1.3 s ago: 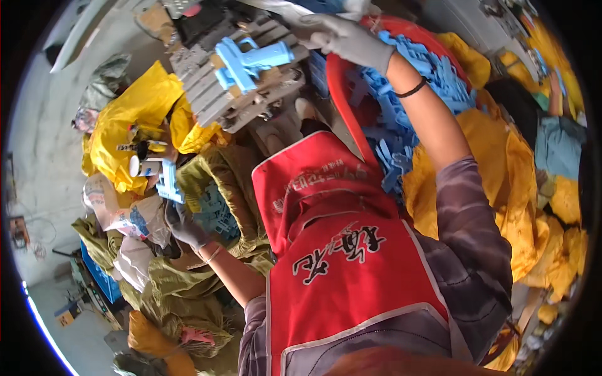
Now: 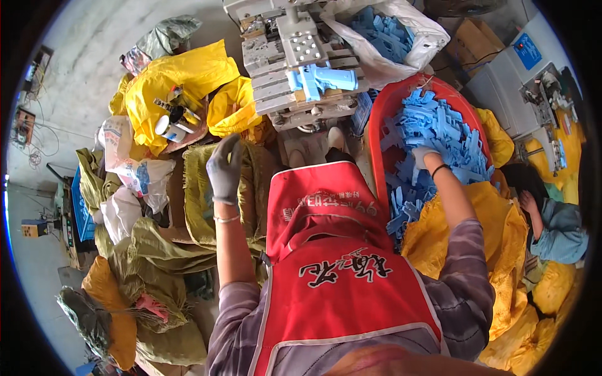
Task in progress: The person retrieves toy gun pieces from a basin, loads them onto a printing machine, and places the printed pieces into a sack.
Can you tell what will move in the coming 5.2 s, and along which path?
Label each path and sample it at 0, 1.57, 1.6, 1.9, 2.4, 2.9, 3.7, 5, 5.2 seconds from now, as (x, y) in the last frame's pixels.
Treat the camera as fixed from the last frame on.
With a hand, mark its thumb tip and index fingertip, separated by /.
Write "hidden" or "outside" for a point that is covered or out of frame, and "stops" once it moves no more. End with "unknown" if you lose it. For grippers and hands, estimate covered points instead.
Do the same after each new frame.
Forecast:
light blue toy gun piece: hidden (320, 77) (320, 77) (320, 77) (320, 77) (320, 77) (211, 141) hidden hidden
light blue toy gun piece: hidden hidden hidden hidden (406, 149) (415, 113) (321, 75) stops
light blue toy gun piece: hidden hidden hidden hidden hidden hidden hidden (358, 164) (340, 149)
left hand: (239, 144)/(235, 137) (214, 183)/(212, 179) (218, 182)/(217, 177) (233, 177)/(233, 173) (244, 159)/(244, 152) (278, 97)/(272, 81) (203, 162)/(196, 157) (335, 161)/(340, 149) (325, 151)/(330, 141)
right hand: (418, 164)/(414, 156) (409, 156)/(410, 152) (410, 162)/(411, 159) (411, 168)/(413, 165) (413, 152)/(412, 141) (425, 138)/(427, 127) (343, 88)/(332, 74) (378, 148)/(370, 132) (367, 165)/(376, 139)

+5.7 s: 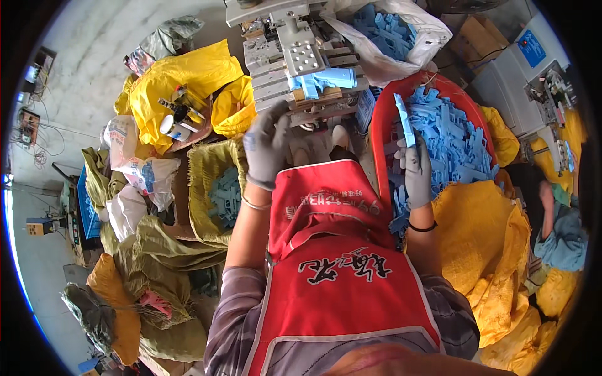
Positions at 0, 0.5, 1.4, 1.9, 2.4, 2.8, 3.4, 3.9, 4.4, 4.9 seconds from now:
light blue toy gun piece: (319, 81) (319, 75) (209, 155) hidden hidden hidden hidden hidden hidden hidden
light blue toy gun piece: (404, 120) (403, 110) (315, 76) (315, 76) (315, 76) (315, 76) (318, 76) (225, 111) (227, 194) hidden
light blue toy gun piece: hidden hidden hidden hidden hidden hidden (414, 95) (320, 71) (317, 76) (317, 76)
left hand: (288, 119)/(286, 105) (294, 88)/(291, 70) (200, 177)/(196, 172) (217, 185)/(215, 181) (263, 173)/(261, 167) (246, 158)/(246, 151) (297, 89)/(292, 68) (218, 135)/(209, 126) (204, 184)/(201, 180) (238, 175)/(237, 169)
right hand: (406, 149)/(407, 133) (420, 136)/(417, 115) (373, 71)/(373, 53) (393, 143)/(390, 140) (403, 150)/(399, 146) (420, 150)/(418, 141) (435, 117)/(435, 108) (350, 80)/(345, 67) (395, 126)/(396, 123) (398, 148)/(397, 143)

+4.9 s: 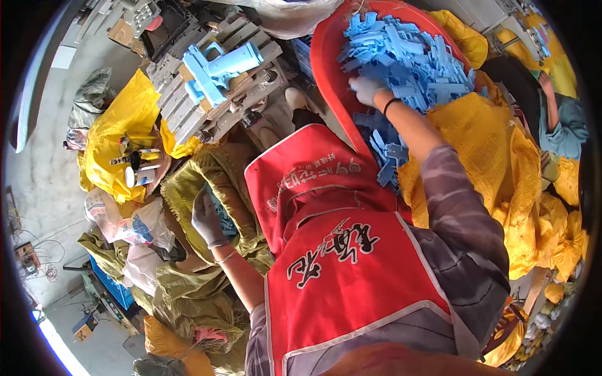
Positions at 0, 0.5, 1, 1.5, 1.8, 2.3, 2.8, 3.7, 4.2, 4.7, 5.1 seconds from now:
light blue toy gun piece: (217, 70) (217, 70) (217, 70) (218, 68) (174, 96) (168, 203) hidden hidden hidden hidden hidden
light blue toy gun piece: hidden (319, 139) (315, 101) (334, 70) (254, 43) (217, 67) (222, 66) (222, 66) (222, 66) (222, 66) (208, 60)
light blue toy gun piece: hidden hidden hidden hidden hidden hidden hidden hidden hidden (380, 95) (337, 15)
left hand: (206, 194)/(203, 188) (305, 148)/(309, 136) (245, 137)/(237, 119) (208, 90)/(194, 72) (176, 126)/(162, 118) (175, 223)/(169, 220) (193, 204)/(191, 198) (176, 152)/(174, 142) (188, 167)/(186, 158) (176, 134)/(170, 126) (199, 87)/(185, 73)
right hand: (360, 88)/(357, 83) (327, 105)/(323, 88) (340, 130)/(338, 102) (358, 99)/(352, 80) (295, 59)/(285, 33) (261, 43)/(247, 26) (368, 116)/(365, 114) (376, 92)/(377, 90) (360, 99)/(356, 93) (389, 88)/(393, 88) (375, 41)/(366, 27)

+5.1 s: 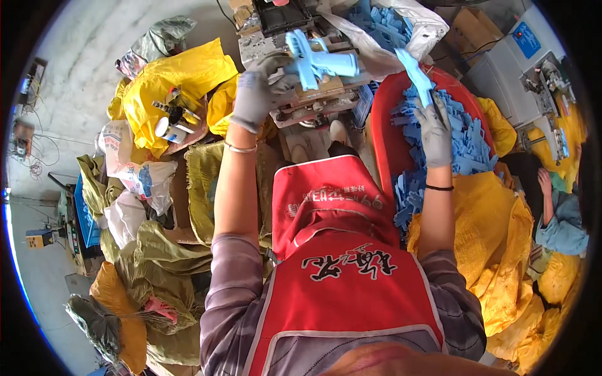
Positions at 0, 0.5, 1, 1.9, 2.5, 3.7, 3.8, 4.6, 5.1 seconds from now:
light blue toy gun piece: (315, 62) (215, 145) hidden hidden hidden hidden hidden hidden hidden
light blue toy gun piece: (416, 75) (321, 72) (319, 72) (319, 72) (319, 72) (319, 72) (319, 72) hidden hidden
light blue toy gun piece: hidden hidden hidden (405, 146) (405, 129) (319, 71) stops
left hand: (297, 78)/(290, 62) (207, 167)/(201, 162) (209, 180)/(206, 177) (241, 158)/(240, 152) (276, 96)/(270, 81) (202, 189)/(198, 184) (203, 190)/(200, 185) (226, 153)/(226, 147) (281, 95)/(275, 77)
right hand: (433, 105)/(429, 92) (353, 86)/(339, 67) (426, 145)/(426, 142) (414, 148)/(412, 140) (412, 139)/(409, 137) (401, 144)/(401, 143) (402, 147)/(400, 143) (429, 146)/(429, 142) (434, 131)/(434, 123)

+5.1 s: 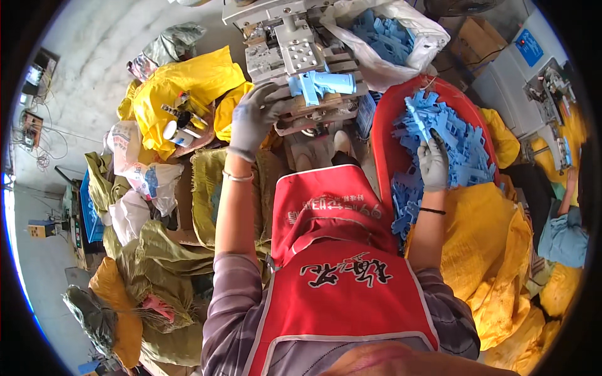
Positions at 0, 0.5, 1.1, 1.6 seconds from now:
light blue toy gun piece: (319, 85) (279, 77) (210, 171) hidden
light blue toy gun piece: (418, 118) (363, 76) (310, 79) (310, 79)
left hand: (281, 104)/(276, 86) (259, 102)/(253, 88) (202, 190)/(197, 185) (229, 184)/(228, 179)
right hand: (433, 140)/(433, 132) (391, 95)/(387, 82) (378, 79)/(374, 69) (403, 179)/(400, 179)

